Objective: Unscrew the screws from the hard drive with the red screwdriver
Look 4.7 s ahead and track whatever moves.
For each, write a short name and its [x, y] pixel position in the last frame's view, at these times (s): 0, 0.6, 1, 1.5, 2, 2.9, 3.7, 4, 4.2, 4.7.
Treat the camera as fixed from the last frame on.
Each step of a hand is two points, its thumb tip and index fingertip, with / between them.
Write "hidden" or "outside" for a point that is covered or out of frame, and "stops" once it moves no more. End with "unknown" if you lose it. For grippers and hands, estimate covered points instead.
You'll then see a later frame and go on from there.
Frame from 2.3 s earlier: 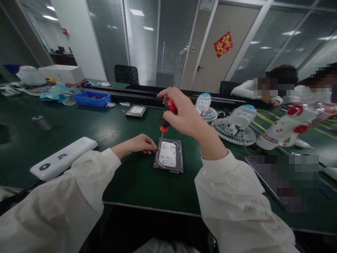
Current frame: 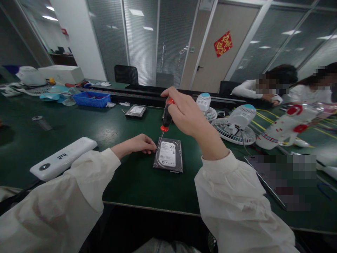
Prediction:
right hand: [168, 103]/[160, 100] [162, 110]/[159, 104] [162, 110]/[160, 104] [163, 111]/[162, 93] [162, 109]/[162, 104] [163, 111]/[162, 100] [164, 110]/[163, 108] [162, 109]/[164, 107] [165, 113]/[164, 105] [166, 112]/[164, 104]

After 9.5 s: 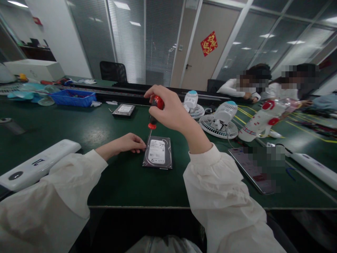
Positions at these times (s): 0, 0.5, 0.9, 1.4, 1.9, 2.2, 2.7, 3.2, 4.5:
right hand: [151, 107]/[146, 101] [149, 106]/[147, 95] [150, 106]/[147, 95] [148, 106]/[148, 95] [143, 109]/[149, 95] [149, 109]/[146, 97] [148, 109]/[147, 96] [148, 107]/[146, 97] [151, 104]/[155, 104]

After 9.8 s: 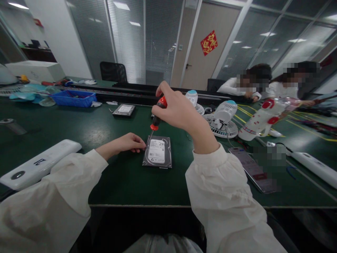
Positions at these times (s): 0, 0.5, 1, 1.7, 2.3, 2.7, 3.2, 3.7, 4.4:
red and black screwdriver: [155, 124] [155, 124] [154, 123] [157, 124] [157, 124] [158, 125] [158, 124] [160, 116] [189, 158]
right hand: [154, 107]/[155, 98] [154, 107]/[154, 98] [154, 108]/[153, 101] [157, 108]/[158, 97] [153, 103]/[158, 103] [155, 106]/[160, 103] [158, 109]/[157, 104] [163, 96]/[161, 93] [192, 172]/[184, 171]

